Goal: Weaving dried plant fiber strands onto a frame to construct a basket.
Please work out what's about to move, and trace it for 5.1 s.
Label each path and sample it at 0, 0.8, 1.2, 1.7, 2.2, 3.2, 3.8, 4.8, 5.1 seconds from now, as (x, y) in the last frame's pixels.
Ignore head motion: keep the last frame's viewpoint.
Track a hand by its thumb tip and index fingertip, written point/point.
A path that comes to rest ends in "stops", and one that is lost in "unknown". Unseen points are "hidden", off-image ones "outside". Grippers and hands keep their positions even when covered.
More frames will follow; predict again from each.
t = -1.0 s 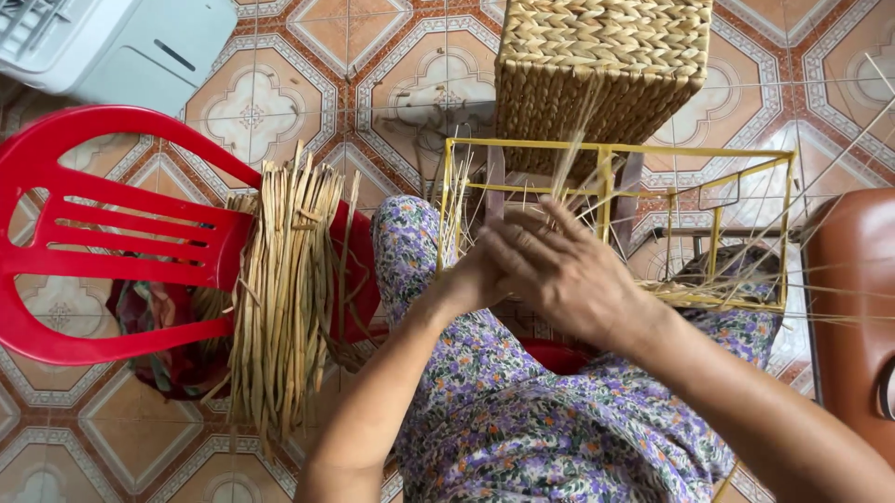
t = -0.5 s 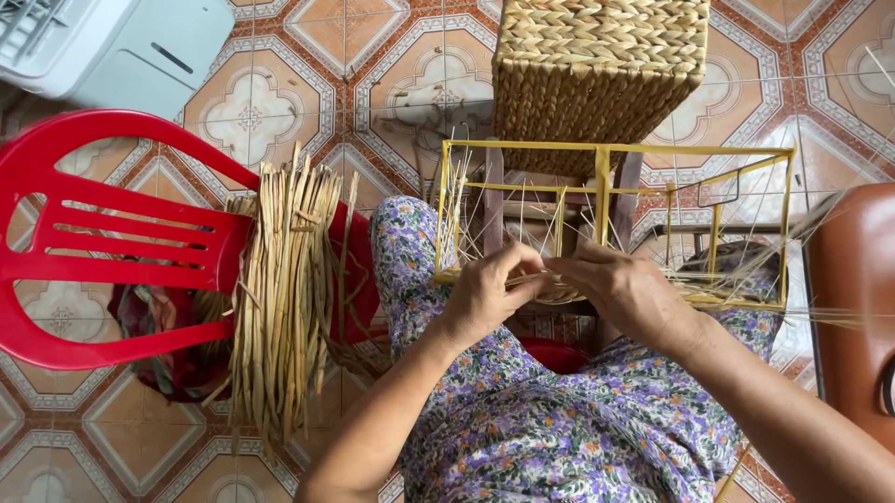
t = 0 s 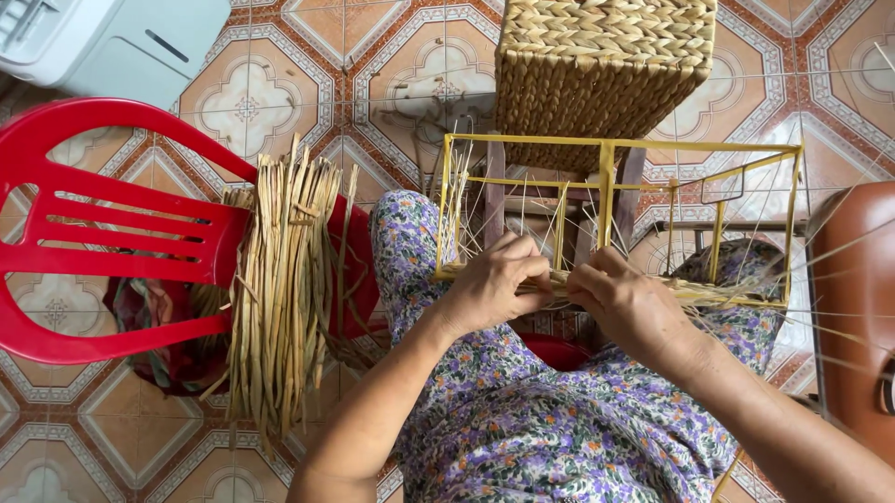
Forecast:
thin dried fiber strands: (558, 282) (579, 284) (580, 284) (556, 237) (516, 183) (533, 262) (567, 253) (643, 220) (643, 223)
left hand: (549, 301)/(538, 290) (552, 291)/(541, 280) (574, 267)/(549, 276) (545, 201)/(541, 217) (521, 177)/(537, 195) (483, 262)/(477, 252) (448, 290)/(445, 285) (650, 240)/(640, 241) (646, 238)/(638, 232)
right hand: (572, 293)/(578, 286) (600, 300)/(618, 307) (594, 302)/(613, 301) (609, 336)/(617, 316) (608, 352)/(610, 323) (563, 272)/(568, 260) (658, 362)/(646, 355) (668, 233)/(692, 203) (669, 227)/(693, 198)

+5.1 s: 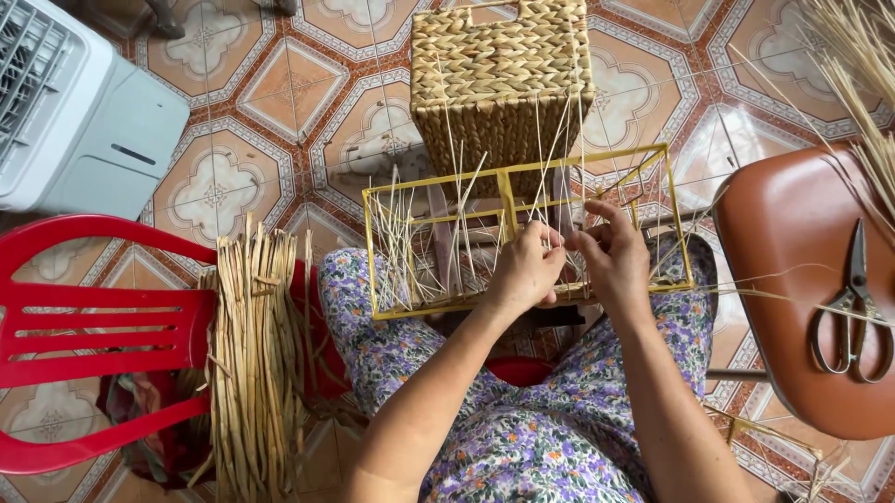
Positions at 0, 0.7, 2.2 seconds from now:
yellow wire basket frame: (526, 231) (514, 232) (495, 247)
thin dried fiber strands: (557, 235) (582, 270) (556, 280)
left hand: (561, 248)/(555, 244) (586, 258)/(591, 260) (567, 276)/(568, 280)
right hand: (578, 234)/(593, 203) (604, 313)/(609, 291) (627, 256)/(622, 254)

